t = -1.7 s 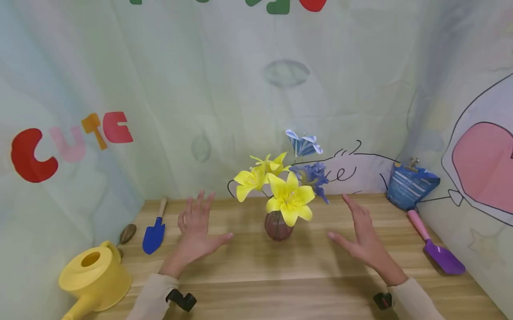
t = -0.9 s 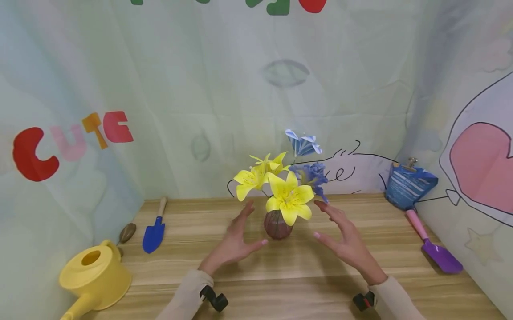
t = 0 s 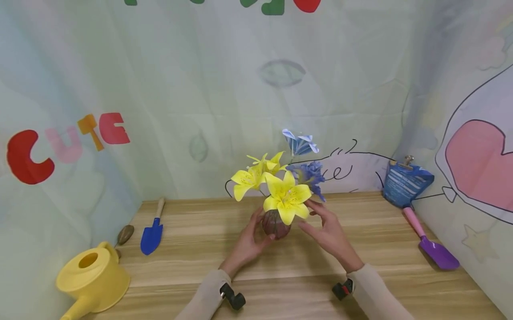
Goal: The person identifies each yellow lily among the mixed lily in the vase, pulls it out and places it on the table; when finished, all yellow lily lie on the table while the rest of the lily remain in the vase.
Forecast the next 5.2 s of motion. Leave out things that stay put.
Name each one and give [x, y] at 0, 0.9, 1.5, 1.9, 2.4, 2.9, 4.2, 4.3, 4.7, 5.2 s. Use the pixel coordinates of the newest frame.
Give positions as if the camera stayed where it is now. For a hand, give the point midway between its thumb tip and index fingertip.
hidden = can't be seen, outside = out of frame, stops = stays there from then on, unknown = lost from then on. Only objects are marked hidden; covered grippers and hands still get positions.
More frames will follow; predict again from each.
yellow lily: [286, 197] [284, 198] [283, 194] [284, 181] [291, 166] [315, 154] [342, 169] [340, 170] [327, 178] [312, 186]
right hand: [288, 208] [278, 207] [275, 201] [275, 188] [280, 177] [297, 169] [329, 180] [326, 182] [316, 188] [308, 197]

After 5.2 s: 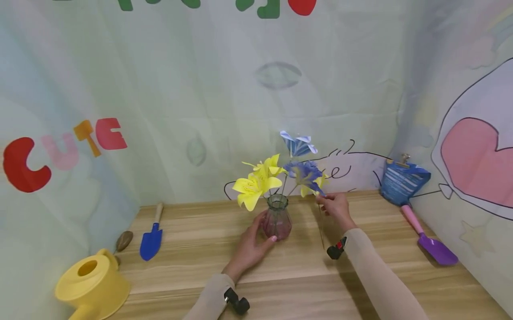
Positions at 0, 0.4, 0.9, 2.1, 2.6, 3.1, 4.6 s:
right hand: [307, 198] [306, 200] [315, 193] [308, 180] [281, 190] [266, 196] [262, 195]

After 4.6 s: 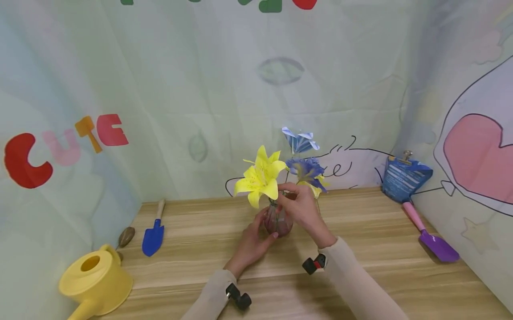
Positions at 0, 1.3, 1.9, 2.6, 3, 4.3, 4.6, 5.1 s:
yellow lily: [261, 180] [328, 132] [352, 148] [344, 175] [337, 185] stops
right hand: [263, 192] [313, 154] [335, 167] [333, 192] [329, 201] [331, 168] [313, 166] [285, 180]

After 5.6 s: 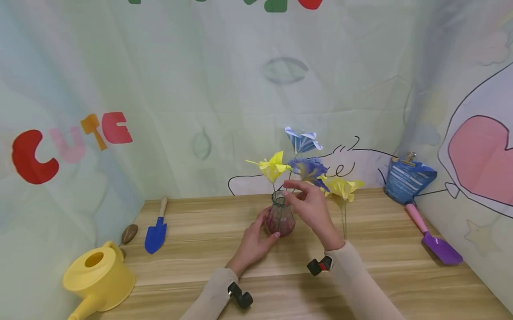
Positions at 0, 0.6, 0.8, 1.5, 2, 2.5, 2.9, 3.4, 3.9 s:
yellow lily: [273, 168] [273, 168] [272, 169] [271, 163] [270, 145] [291, 124] [319, 124] [352, 138] [374, 158]
right hand: [273, 188] [266, 189] [263, 190] [264, 182] [265, 164] [280, 148] [306, 148] [336, 156] [359, 173]

